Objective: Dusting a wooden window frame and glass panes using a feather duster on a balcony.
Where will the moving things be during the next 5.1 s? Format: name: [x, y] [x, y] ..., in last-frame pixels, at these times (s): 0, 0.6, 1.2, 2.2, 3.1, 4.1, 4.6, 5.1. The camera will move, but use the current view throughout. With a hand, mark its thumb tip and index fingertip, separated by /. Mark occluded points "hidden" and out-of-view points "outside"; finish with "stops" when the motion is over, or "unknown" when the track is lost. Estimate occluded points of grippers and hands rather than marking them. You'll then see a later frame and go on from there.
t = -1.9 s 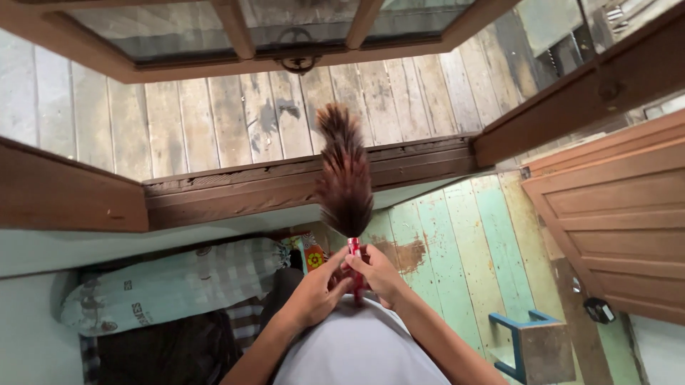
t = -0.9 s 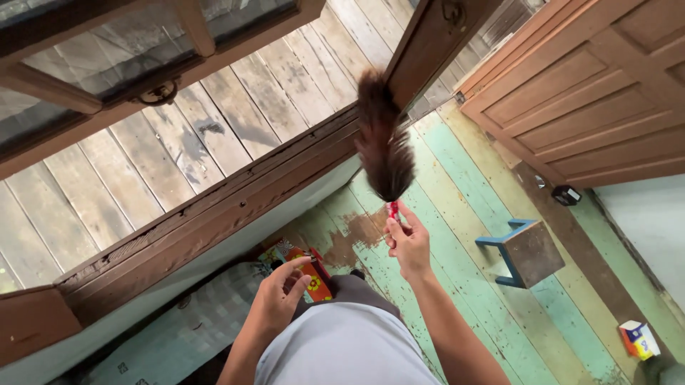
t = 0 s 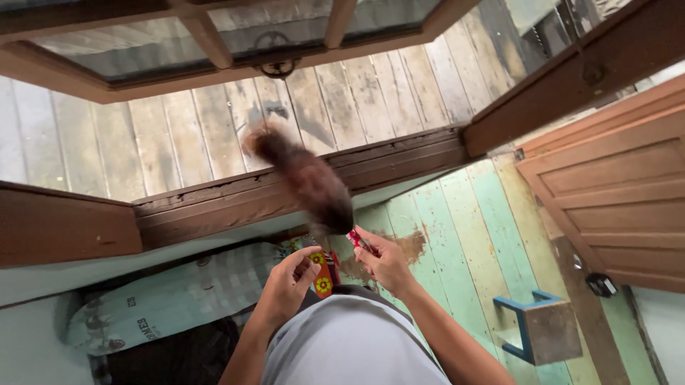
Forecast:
brown feather duster with red handle: [316, 190] [228, 237] [236, 223] [291, 207] [319, 187] [337, 186] [375, 172] [411, 165]
left hand: [318, 266]/[321, 250] [292, 274]/[293, 257] [300, 269]/[302, 252] [303, 272]/[308, 257] [306, 276]/[309, 260] [317, 269]/[322, 255] stops
right hand: [358, 251]/[357, 226] [307, 262]/[289, 246] [313, 256]/[299, 240] [352, 251]/[344, 228] [364, 249]/[359, 225] [380, 250]/[379, 227] [402, 236]/[402, 217] [403, 230]/[409, 216]

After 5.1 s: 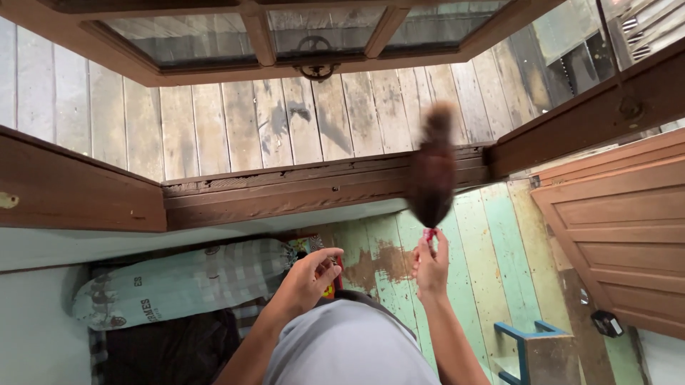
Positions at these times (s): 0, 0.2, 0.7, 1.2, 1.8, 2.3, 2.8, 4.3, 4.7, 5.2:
brown feather duster with red handle: [433, 178] [431, 178] [454, 183] [341, 196] [280, 206] [245, 203] [134, 224] [195, 239] [304, 197] [385, 183]
left hand: [338, 268]/[343, 255] [337, 268]/[341, 255] [336, 269]/[341, 255] [333, 267]/[338, 254] [325, 264]/[327, 279] [253, 271]/[262, 282] [158, 320]/[171, 330] [225, 298]/[243, 305] [307, 273]/[309, 282] [349, 266]/[352, 252]
right hand: [420, 240]/[426, 228] [427, 241]/[427, 232] [439, 241]/[435, 243] [377, 259]/[367, 248] [328, 279]/[320, 249] [328, 294]/[318, 274] [350, 273]/[339, 257] [354, 274]/[345, 265] [324, 281]/[320, 284] [384, 245]/[379, 248]

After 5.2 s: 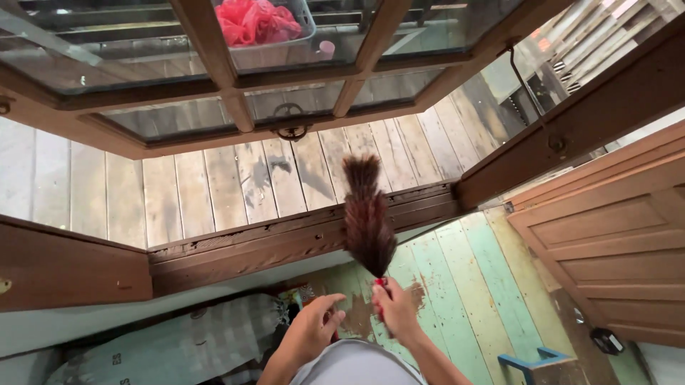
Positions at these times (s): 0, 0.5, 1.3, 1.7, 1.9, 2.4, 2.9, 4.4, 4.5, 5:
brown feather duster with red handle: [368, 227] [253, 183] [276, 157] [314, 155] [319, 150] [335, 188] [393, 169] [522, 220] [528, 212] [496, 241]
left hand: [342, 313]/[344, 298] [303, 289]/[309, 279] [300, 272]/[302, 261] [348, 274]/[346, 264] [364, 279]/[358, 268] [375, 220]/[373, 203] [390, 318]/[389, 308] [504, 340]/[495, 328] [520, 342]/[511, 329] [565, 337]/[553, 328]
right hand: [375, 288]/[370, 291] [340, 207]/[338, 192] [347, 178]/[341, 161] [382, 186]/[372, 175] [386, 188]/[377, 188] [397, 219]/[385, 205] [441, 226]/[436, 207] [553, 288]/[542, 267] [557, 290]/[547, 269] [524, 280]/[509, 267]

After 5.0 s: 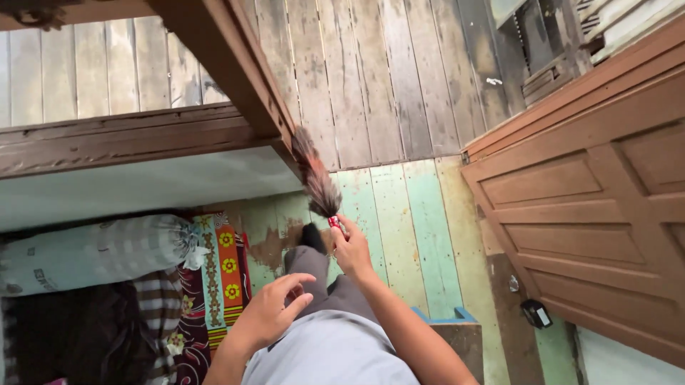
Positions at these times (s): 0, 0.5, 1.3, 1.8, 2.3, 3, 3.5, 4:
brown feather duster with red handle: [318, 182] [313, 123] outside outside outside outside outside outside
left hand: [310, 295]/[315, 284] [339, 206]/[346, 198] [330, 145]/[335, 138] [366, 79]/[361, 79] [383, 50]/[377, 54] outside/[313, 9] outside outside
right hand: [333, 229]/[334, 214] [350, 182]/[349, 165] [321, 55]/[317, 30] outside outside outside outside outside

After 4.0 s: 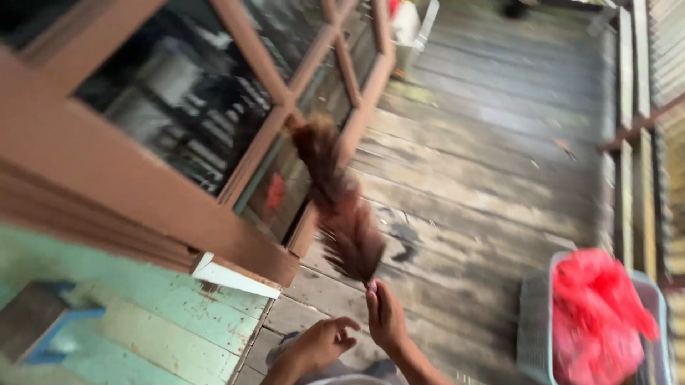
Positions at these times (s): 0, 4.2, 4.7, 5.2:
brown feather duster with red handle: [342, 209] outside [242, 4] [360, 131]
right hand: [370, 293]/[365, 290] outside [329, 89]/[326, 80] [396, 186]/[399, 196]

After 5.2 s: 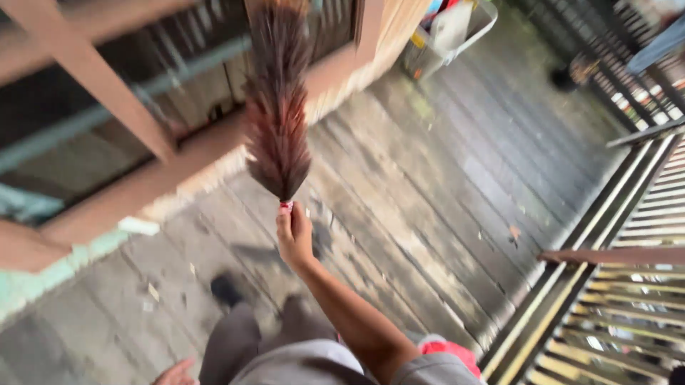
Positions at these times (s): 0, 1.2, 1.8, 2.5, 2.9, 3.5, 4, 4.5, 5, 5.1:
brown feather duster with red handle: [278, 123] [160, 138] [124, 143] [99, 107] outside [115, 124] [62, 225] [107, 227] [168, 161] [195, 156]
left hand: [194, 368]/[203, 347] outside outside/[117, 384] outside/[135, 375] outside/[134, 365] unknown
right hand: [284, 208]/[284, 221] [191, 254]/[198, 252] [195, 243]/[202, 247] [180, 225]/[184, 231] [123, 174]/[129, 179] [137, 241]/[146, 250] [120, 351]/[111, 336] [233, 308]/[235, 307] [257, 299]/[254, 294] [267, 296]/[263, 292]

